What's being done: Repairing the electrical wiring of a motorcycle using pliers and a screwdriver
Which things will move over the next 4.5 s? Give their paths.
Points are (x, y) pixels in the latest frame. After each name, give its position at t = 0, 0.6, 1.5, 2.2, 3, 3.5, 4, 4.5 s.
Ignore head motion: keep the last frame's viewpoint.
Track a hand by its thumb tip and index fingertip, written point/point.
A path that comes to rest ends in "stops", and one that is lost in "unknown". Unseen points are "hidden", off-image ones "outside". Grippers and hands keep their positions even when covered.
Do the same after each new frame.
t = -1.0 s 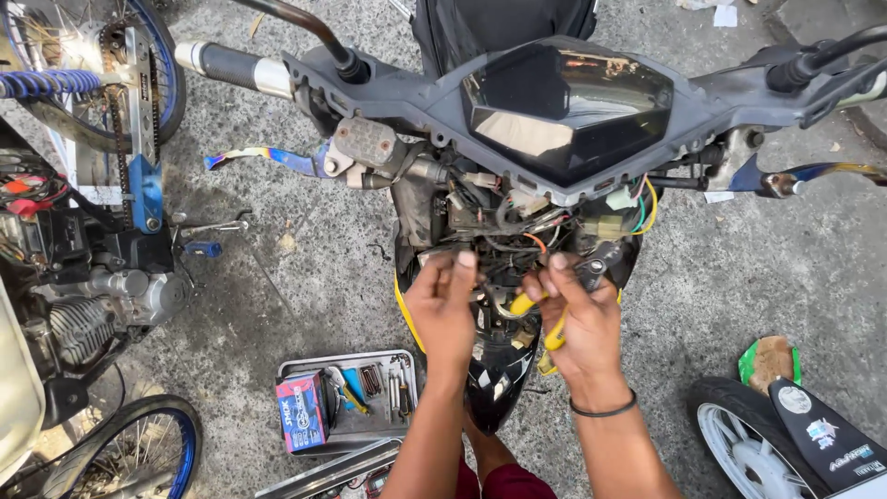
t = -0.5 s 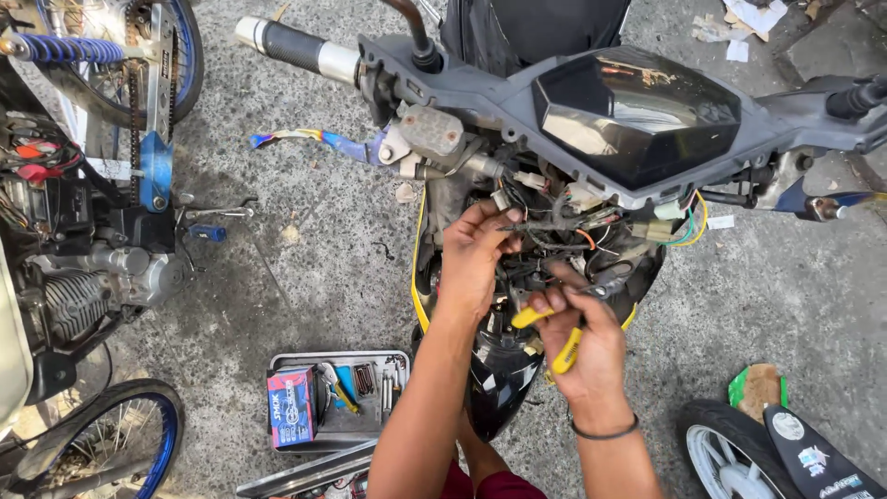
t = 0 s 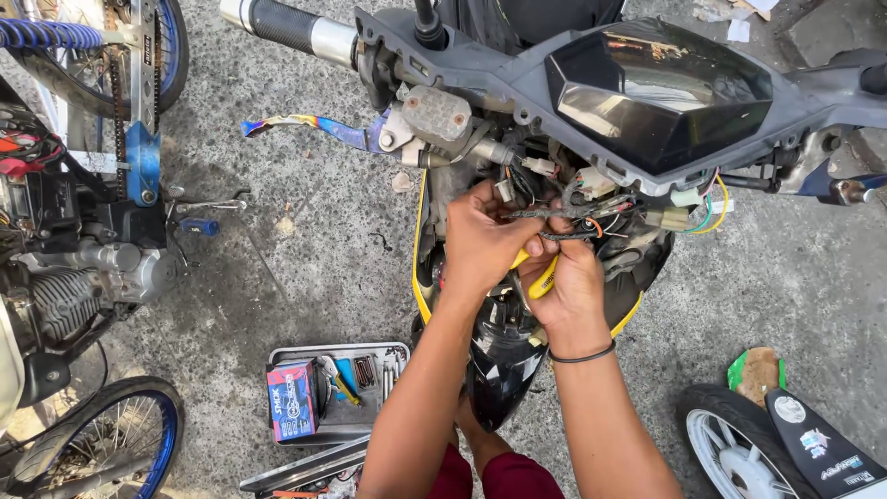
yellow-handled pliers: (549, 263) (546, 259) (533, 340) (542, 277) (581, 305) (612, 288) stops
black wire bundle with orange lead: (543, 218) (550, 210) (550, 216) (551, 212) (563, 209) (574, 241) (588, 252) (574, 246)
left hand: (541, 220)/(533, 205) (534, 219)/(524, 210) (511, 212)/(498, 214) (514, 222)/(506, 214) (523, 226)/(510, 186) (565, 270)/(561, 257) (584, 296)/(591, 279) (563, 277)/(560, 266)
right hand: (556, 219)/(553, 229) (549, 216)/(553, 229) (547, 345)/(528, 304) (547, 235)/(535, 256) (557, 278)/(552, 263) (582, 256)/(599, 239) (576, 280)/(596, 266) (572, 268)/(588, 256)

